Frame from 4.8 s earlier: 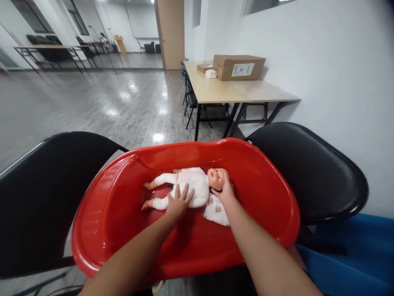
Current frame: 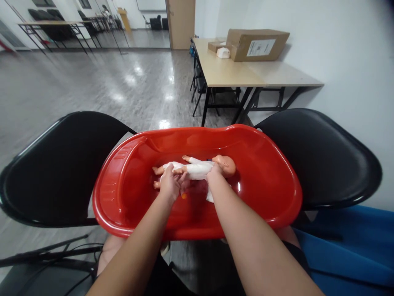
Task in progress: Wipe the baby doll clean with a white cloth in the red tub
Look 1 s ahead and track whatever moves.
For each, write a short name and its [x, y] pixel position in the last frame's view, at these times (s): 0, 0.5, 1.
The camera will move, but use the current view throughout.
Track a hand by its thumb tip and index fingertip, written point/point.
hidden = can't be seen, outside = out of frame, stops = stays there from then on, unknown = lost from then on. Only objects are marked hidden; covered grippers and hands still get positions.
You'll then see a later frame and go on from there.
baby doll with white body: [198, 171] [198, 166] [195, 162]
left hand: [172, 164]/[175, 165] [189, 178]/[188, 159] [186, 164]/[184, 151]

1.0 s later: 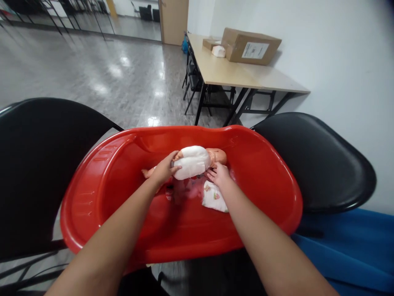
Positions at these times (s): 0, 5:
baby doll with white body: [191, 164] [191, 175]
left hand: [181, 167]/[179, 152] [181, 182]/[187, 169]

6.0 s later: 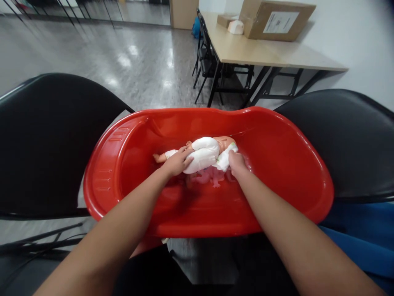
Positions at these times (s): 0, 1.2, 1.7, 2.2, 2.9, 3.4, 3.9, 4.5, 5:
white cloth with small print: hidden [221, 163] [218, 169] [218, 170] [224, 170] [221, 171] [229, 160] [215, 157] [193, 161]
left hand: [193, 158]/[196, 150] [192, 157]/[197, 151] [192, 158]/[197, 150] [194, 160]/[193, 146] [189, 152]/[189, 146] [186, 150]/[185, 150] [188, 151]/[187, 151] [189, 155]/[187, 149] [189, 154]/[186, 149]

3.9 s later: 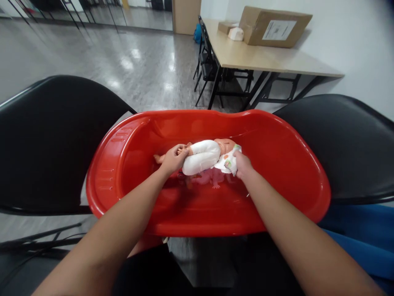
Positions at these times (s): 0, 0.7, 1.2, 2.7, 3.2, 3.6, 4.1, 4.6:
white cloth with small print: [228, 162] [215, 158] [193, 162] hidden [197, 178] [190, 176] [179, 174] [188, 172]
right hand: [231, 152]/[227, 153] [216, 153]/[215, 153] [192, 167]/[193, 166] unknown

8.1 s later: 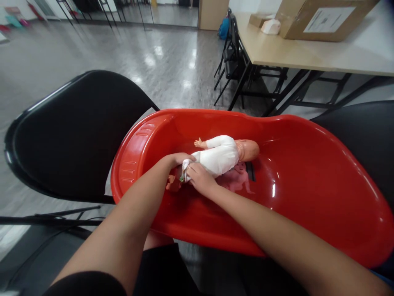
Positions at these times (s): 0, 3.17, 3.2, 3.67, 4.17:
white cloth with small print: [186, 170] hidden hidden [212, 152] [242, 192]

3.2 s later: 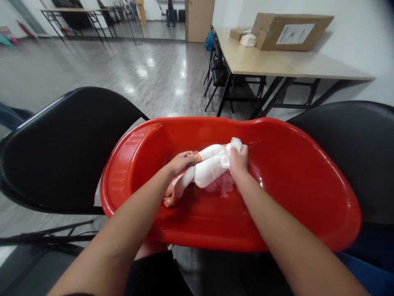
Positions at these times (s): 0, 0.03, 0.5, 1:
white cloth with small print: hidden hidden [200, 156] [231, 193]
left hand: [201, 158]/[196, 157] [200, 158]/[196, 157] [198, 157]/[199, 156] [202, 167]/[204, 161]

